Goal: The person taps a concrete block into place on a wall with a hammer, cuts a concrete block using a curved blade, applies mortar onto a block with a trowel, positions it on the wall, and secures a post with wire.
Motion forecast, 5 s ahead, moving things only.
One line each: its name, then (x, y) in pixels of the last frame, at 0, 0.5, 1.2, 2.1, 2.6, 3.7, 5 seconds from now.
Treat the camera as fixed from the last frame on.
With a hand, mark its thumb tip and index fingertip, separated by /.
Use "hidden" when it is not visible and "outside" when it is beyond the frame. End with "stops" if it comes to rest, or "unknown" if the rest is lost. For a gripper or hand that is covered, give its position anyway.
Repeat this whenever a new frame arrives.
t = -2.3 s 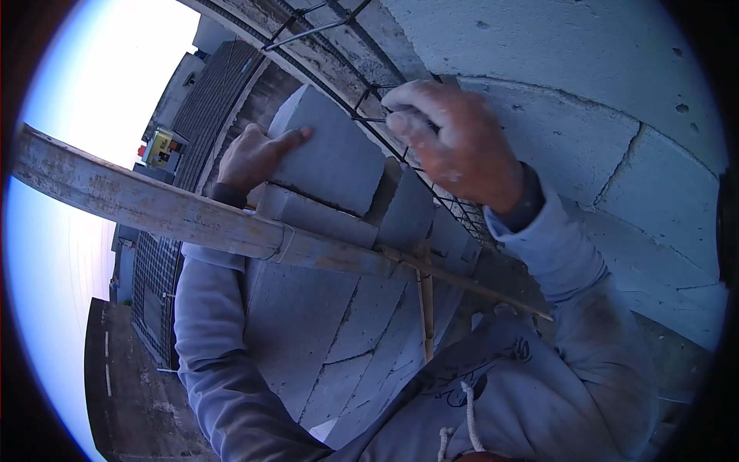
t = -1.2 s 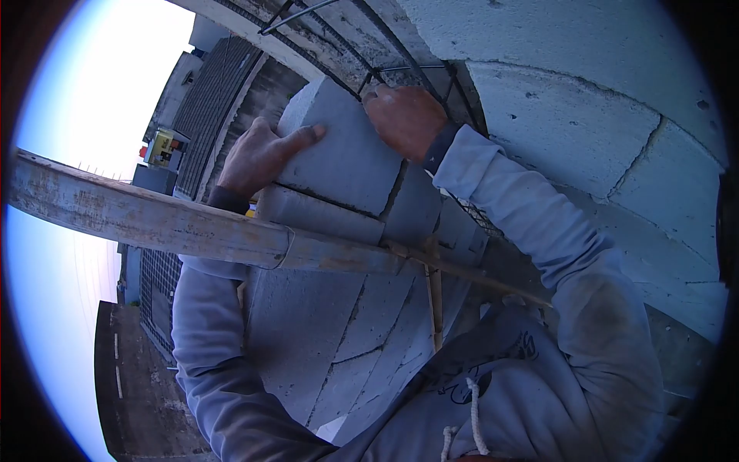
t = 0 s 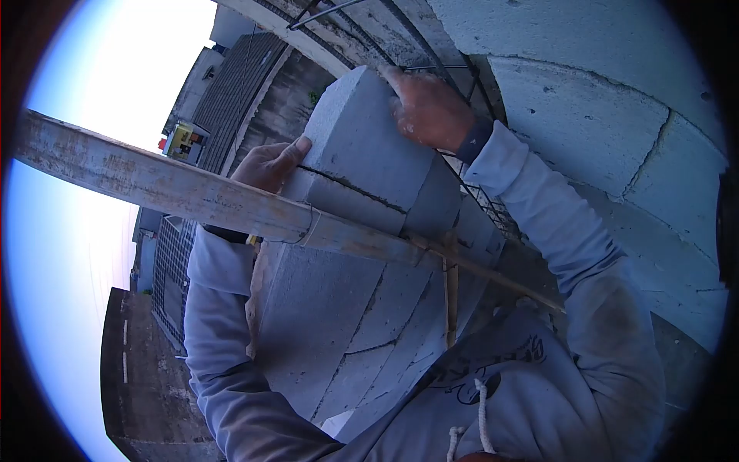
small grey concrete block: (364, 141) (365, 142) (369, 142) (365, 137) (362, 138) (369, 126) (356, 163)
left hand: (302, 138)/(309, 165) (300, 144)/(307, 159) (301, 143)/(307, 161) (296, 141)/(309, 157) (295, 145)/(306, 156) (296, 143)/(308, 163) (273, 154)/(278, 146)
right hand: (392, 105)/(389, 79) (376, 121)/(384, 72) (427, 175)/(442, 149) (423, 172)/(439, 151) (423, 172)/(439, 152) (316, 148)/(319, 135) (317, 125)/(322, 115)

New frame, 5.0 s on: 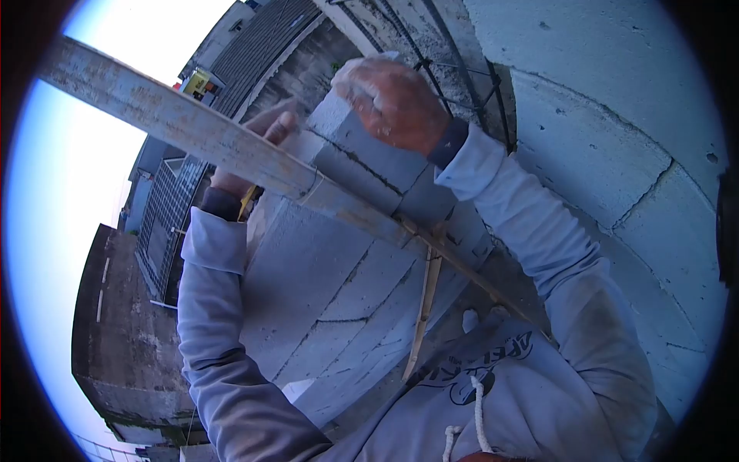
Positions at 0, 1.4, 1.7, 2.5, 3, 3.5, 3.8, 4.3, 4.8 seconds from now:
left hand: (291, 115)/(296, 108) (198, 396)/(180, 370) (301, 434)/(299, 423) outside outside outside (459, 460)/(452, 460) (428, 447)/(432, 446) (263, 373)/(252, 361)
right hand: (339, 96)/(345, 88) (455, 203)/(448, 193) (372, 361)/(376, 354) (360, 433)/(358, 424) (356, 459)/(357, 452) (371, 428)/(372, 422) (374, 447)/(375, 439) (353, 422)/(355, 415) (286, 239)/(276, 225)

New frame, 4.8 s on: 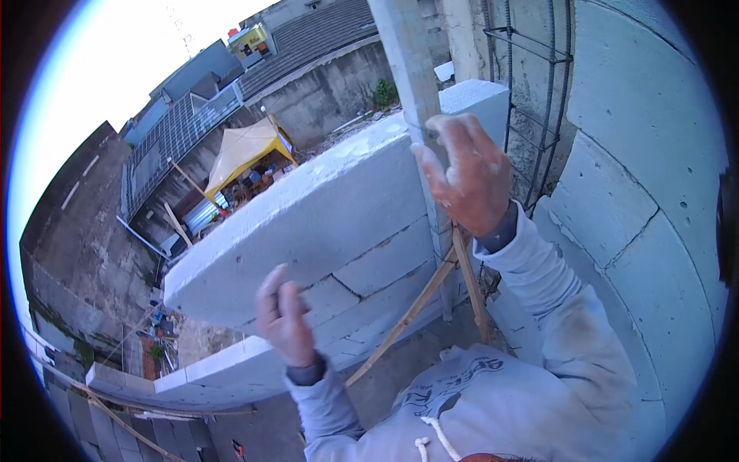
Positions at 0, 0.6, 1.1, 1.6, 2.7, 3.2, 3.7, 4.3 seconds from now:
thin tie wire: (418, 127) (418, 131) (426, 138) (398, 118) (400, 99) (379, 101) (369, 18) (341, 62)
left hand: (285, 290)/(277, 273) (353, 136)/(348, 118) (393, 93)/(399, 98) (383, 97)/(385, 106) (404, 105)/(390, 97) (364, 107)/(356, 101) (357, 27)/(330, 17) (324, 74)/(312, 65)
right hand: (428, 151)/(436, 134) (438, 138)/(444, 135) (461, 79)/(458, 77) (399, 47)/(393, 44) outside outside outside outside

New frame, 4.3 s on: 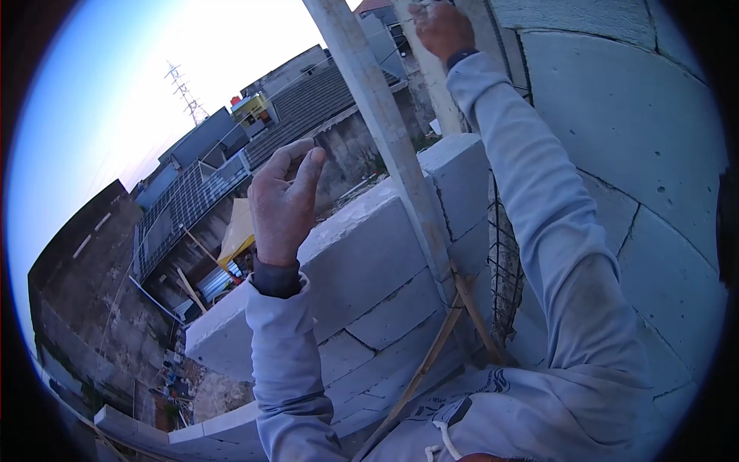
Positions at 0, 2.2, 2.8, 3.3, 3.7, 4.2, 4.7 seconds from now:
thin tie wire: (333, 139) hidden (335, 28) (340, 42) (297, 50) (333, 36) (324, 48)
left hand: (318, 154)/(309, 146) (335, 31)/(327, 44) (343, 38)/(317, 33) (351, 48)/(326, 30) (289, 50)/(287, 41) (279, 60)/(275, 59) (315, 57)/(310, 60)
right hand: (414, 20)/(428, 20) (336, 20)/(337, 24) (434, 18)/(438, 28) (338, 25)/(349, 14) (304, 36)/(316, 22) outside (328, 44)/(358, 44)

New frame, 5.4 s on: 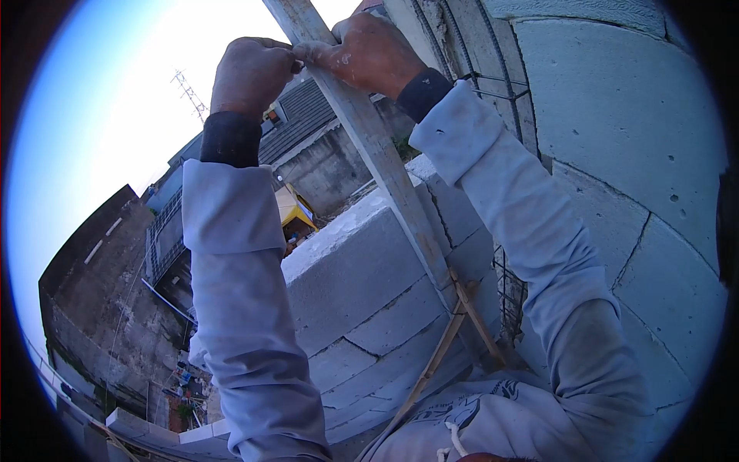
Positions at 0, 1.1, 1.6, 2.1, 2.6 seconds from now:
thin tie wire: (300, 58) (307, 52) (316, 53) (322, 58) hidden
left hand: (297, 57)/(290, 58) (285, 36)/(299, 36) (286, 36)/(300, 39) (318, 49)/(305, 52) (333, 53)/(327, 56)
right hand: (293, 62)/(344, 47) (319, 46)/(343, 50) (342, 32)/(338, 57) (343, 43)/(340, 37) (337, 35)/(346, 36)

